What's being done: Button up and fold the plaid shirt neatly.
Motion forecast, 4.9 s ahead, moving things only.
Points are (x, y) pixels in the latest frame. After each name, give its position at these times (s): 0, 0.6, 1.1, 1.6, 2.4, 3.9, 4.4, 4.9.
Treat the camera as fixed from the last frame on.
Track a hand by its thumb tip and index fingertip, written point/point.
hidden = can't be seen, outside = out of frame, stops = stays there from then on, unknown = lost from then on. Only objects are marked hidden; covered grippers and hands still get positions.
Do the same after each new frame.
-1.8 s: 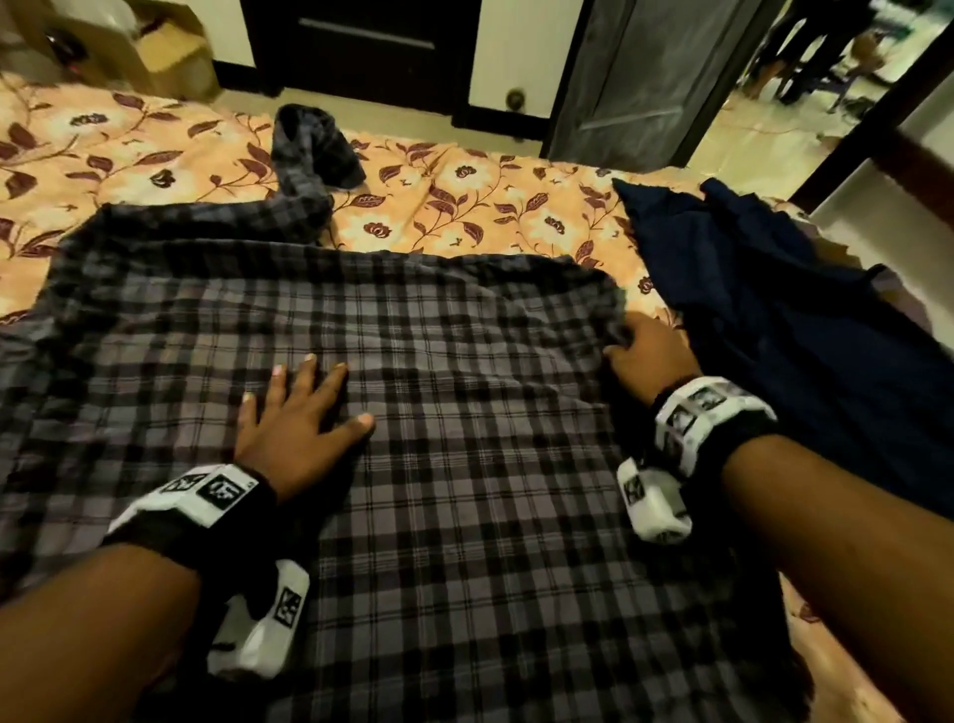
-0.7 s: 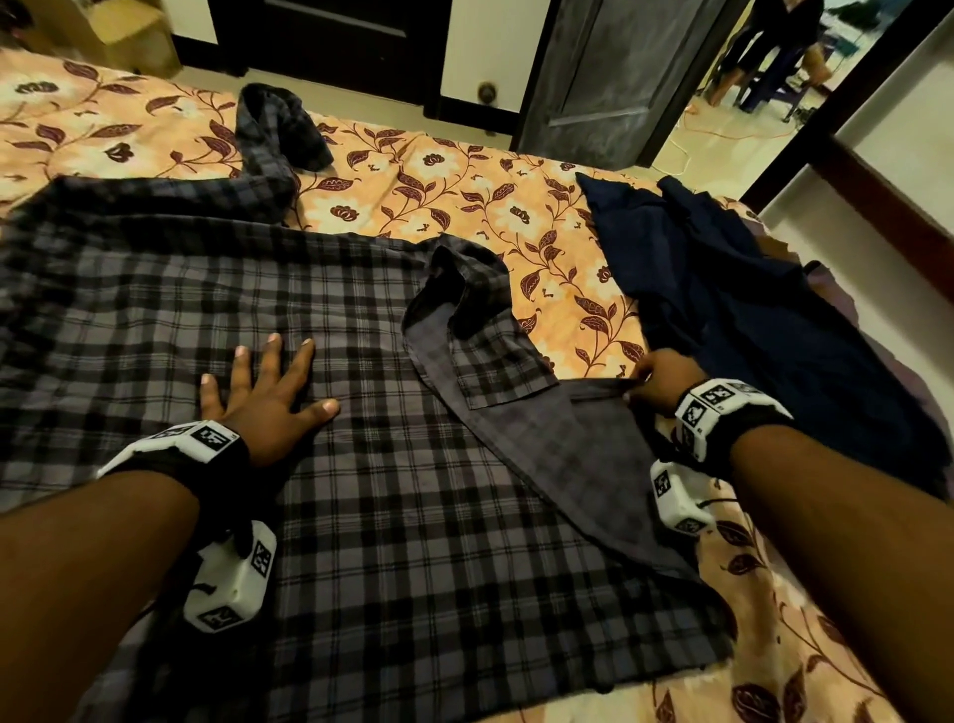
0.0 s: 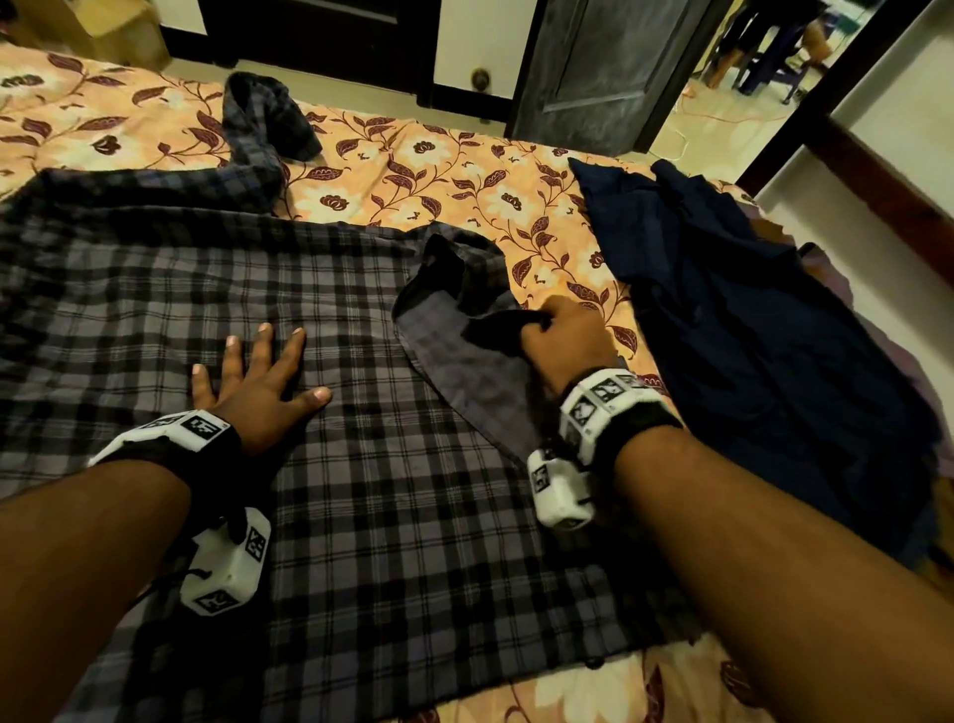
gray and black plaid shirt: (306, 417) (316, 404) (308, 391) (342, 393) (328, 399) (280, 438) (320, 358) (330, 375)
left hand: (328, 387)/(300, 331) (323, 344)/(309, 328) (176, 192)/(157, 185) (255, 243)/(248, 231) (288, 325)/(298, 276) (155, 448)/(98, 386) (146, 207)/(86, 175) (135, 200)/(52, 159)
right hand: (539, 325)/(539, 314) (555, 310)/(563, 285) (492, 252)/(476, 237) (510, 249)/(510, 242) (467, 263)/(473, 241) (532, 340)/(576, 326) (541, 263)/(558, 260) (544, 235)/(571, 223)

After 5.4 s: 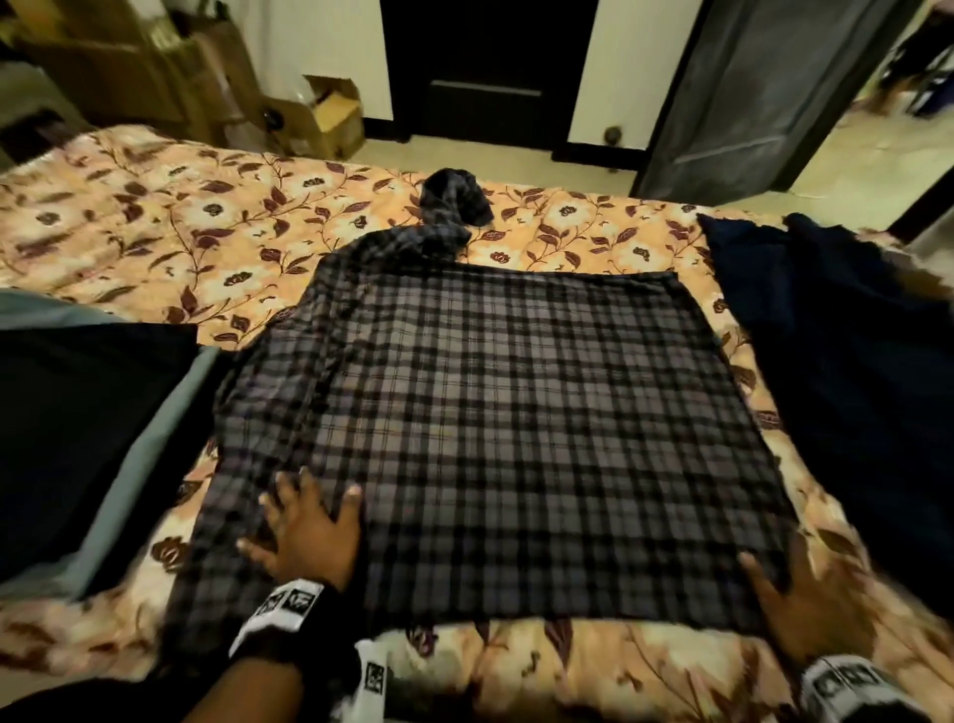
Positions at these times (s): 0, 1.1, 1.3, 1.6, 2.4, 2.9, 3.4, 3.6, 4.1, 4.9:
gray and black plaid shirt: (477, 425) (485, 453) (488, 478) (475, 433) (476, 402) (432, 450) (399, 392) (394, 398) (425, 402) (432, 389)
left hand: (364, 491)/(321, 474) (136, 612)/(133, 621) (134, 637)/(117, 645) (122, 494)/(96, 466) (242, 533)/(204, 543) (278, 497)/(274, 480) (228, 453)/(213, 443) (227, 458)/(206, 480) (203, 465)/(177, 465) (414, 459)/(394, 418)
right hand: (737, 545)/(790, 527) (827, 622)/(832, 622) (877, 668)/(888, 675) (879, 543)/(878, 528) (676, 506)/(675, 496) (365, 721)/(378, 624) (359, 229)/(369, 194) (306, 307)/(317, 285) (437, 499)/(451, 488) (459, 491)/(475, 441)

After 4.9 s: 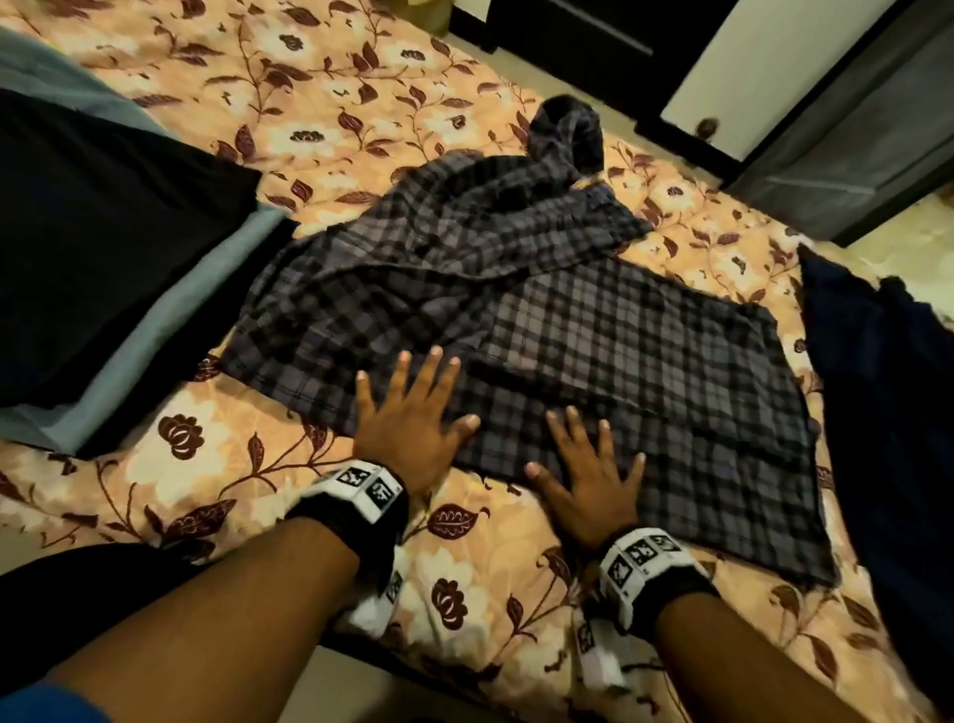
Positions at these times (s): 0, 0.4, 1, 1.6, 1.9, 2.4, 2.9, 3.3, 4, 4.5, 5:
gray and black plaid shirt: (522, 343) (519, 352) (553, 348) (551, 347) (542, 350) (542, 355) (533, 367) (534, 368) (534, 368) (524, 349) (510, 342)
left hand: (482, 413)/(466, 360) (506, 417)/(488, 357) (517, 426)/(521, 350) (523, 449)/(533, 395) (524, 447)/(535, 393) (516, 450)/(529, 398) (513, 455)/(527, 402) (533, 466)/(545, 417) (536, 482)/(570, 455) (301, 352)/(289, 279) (292, 351)/(296, 312)
right hand: (520, 461)/(541, 411) (765, 506)/(799, 486) (698, 469)/(722, 442) (813, 586)/(831, 591) (827, 603)/(830, 588) (863, 566)/(852, 550) (853, 594)/(859, 589) (651, 495)/(653, 469) (603, 493)/(627, 432) (583, 401)/(602, 373) (555, 268)/(547, 248)

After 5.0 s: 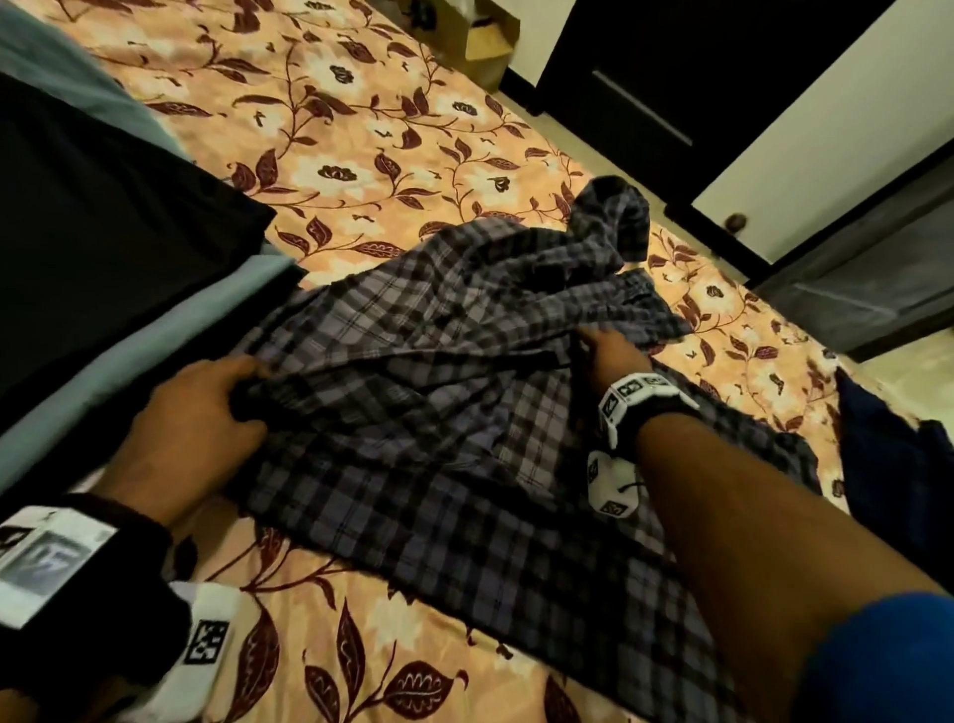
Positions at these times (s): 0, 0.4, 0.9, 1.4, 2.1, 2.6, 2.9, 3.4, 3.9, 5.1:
gray and black plaid shirt: (522, 440) (530, 462) (582, 502) (554, 486) (574, 498) (543, 463) (557, 475) (572, 475) (532, 455) (605, 486)
left hand: (262, 424)/(278, 376) (256, 430)/(265, 404) (222, 462)/(222, 447) (208, 462)/(210, 458) (205, 471)/(206, 450) (400, 555)/(424, 562) (421, 538)/(452, 513) (427, 512)/(423, 448) (416, 507)/(373, 415) (486, 563)/(480, 481)
right hand: (583, 358)/(576, 333) (679, 280)/(674, 277) outside outside outside (683, 576)/(691, 541) (661, 569)/(689, 533) (534, 441)/(542, 415) (531, 418)/(538, 418) (653, 653)/(686, 592)

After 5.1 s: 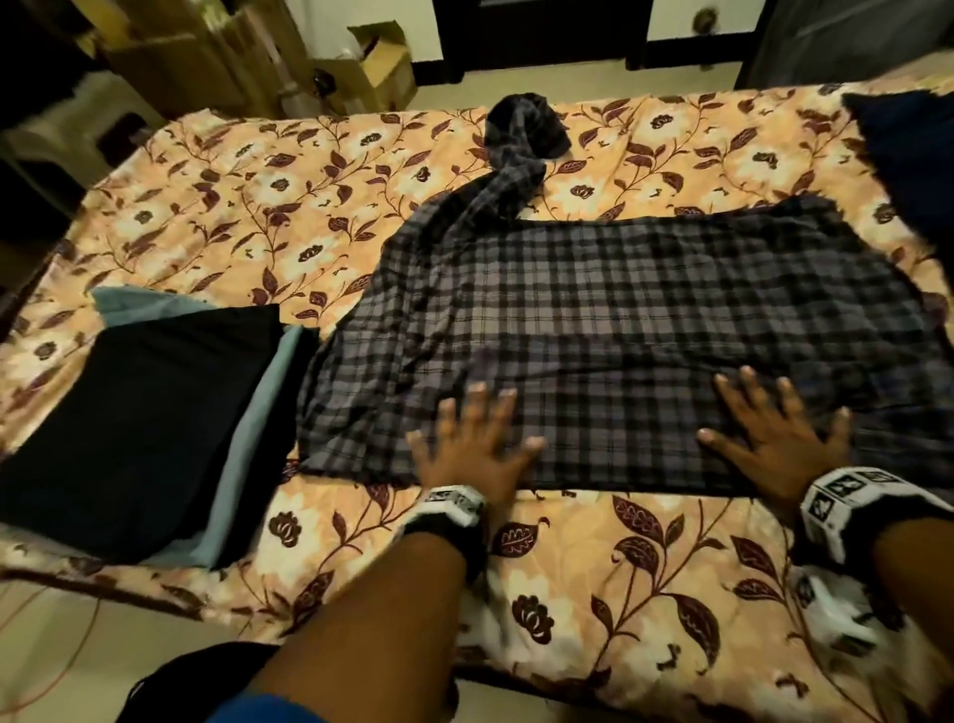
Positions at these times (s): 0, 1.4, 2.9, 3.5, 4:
gray and black plaid shirt: (589, 343) (586, 359) (647, 541) (631, 499) (631, 499)
left hand: (525, 442)/(498, 393) (410, 505)/(403, 467) (450, 632)/(444, 609) (631, 608)/(587, 525) (726, 597)/(701, 516)
right hand: (706, 445)/(719, 386) (917, 506)/(895, 443) outside (737, 639)/(790, 565) (707, 573)/(723, 508)

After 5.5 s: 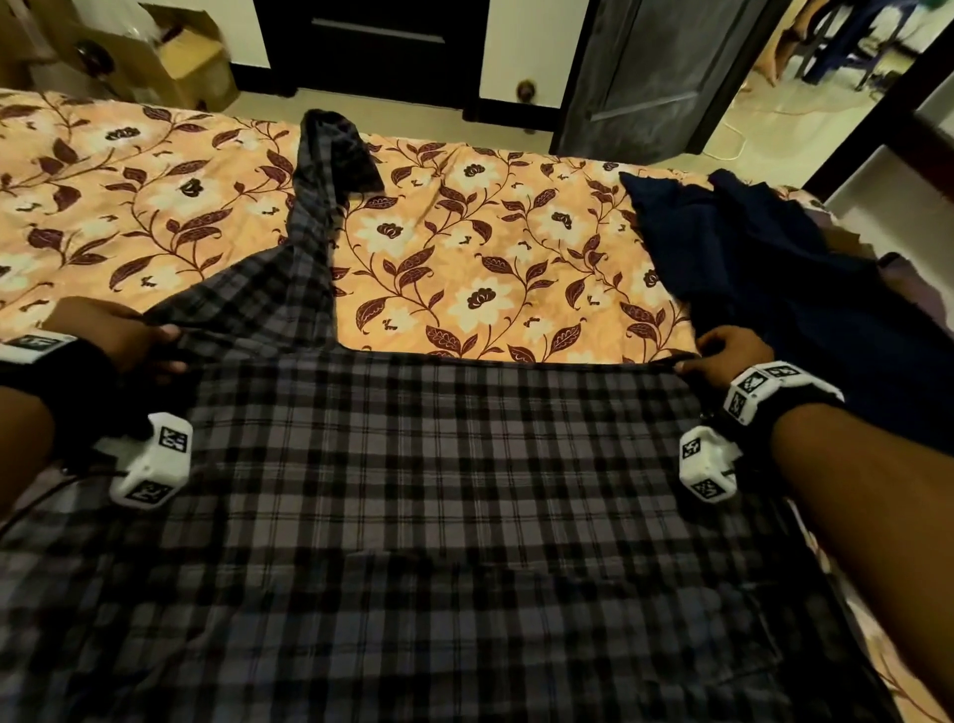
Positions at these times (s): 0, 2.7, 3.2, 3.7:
gray and black plaid shirt: (410, 514) outside (400, 638) (382, 711)
left hand: (170, 330)/(160, 341) outside unknown
right hand: (678, 367)/(694, 351) outside (799, 478)/(777, 455) (839, 506)/(812, 505)

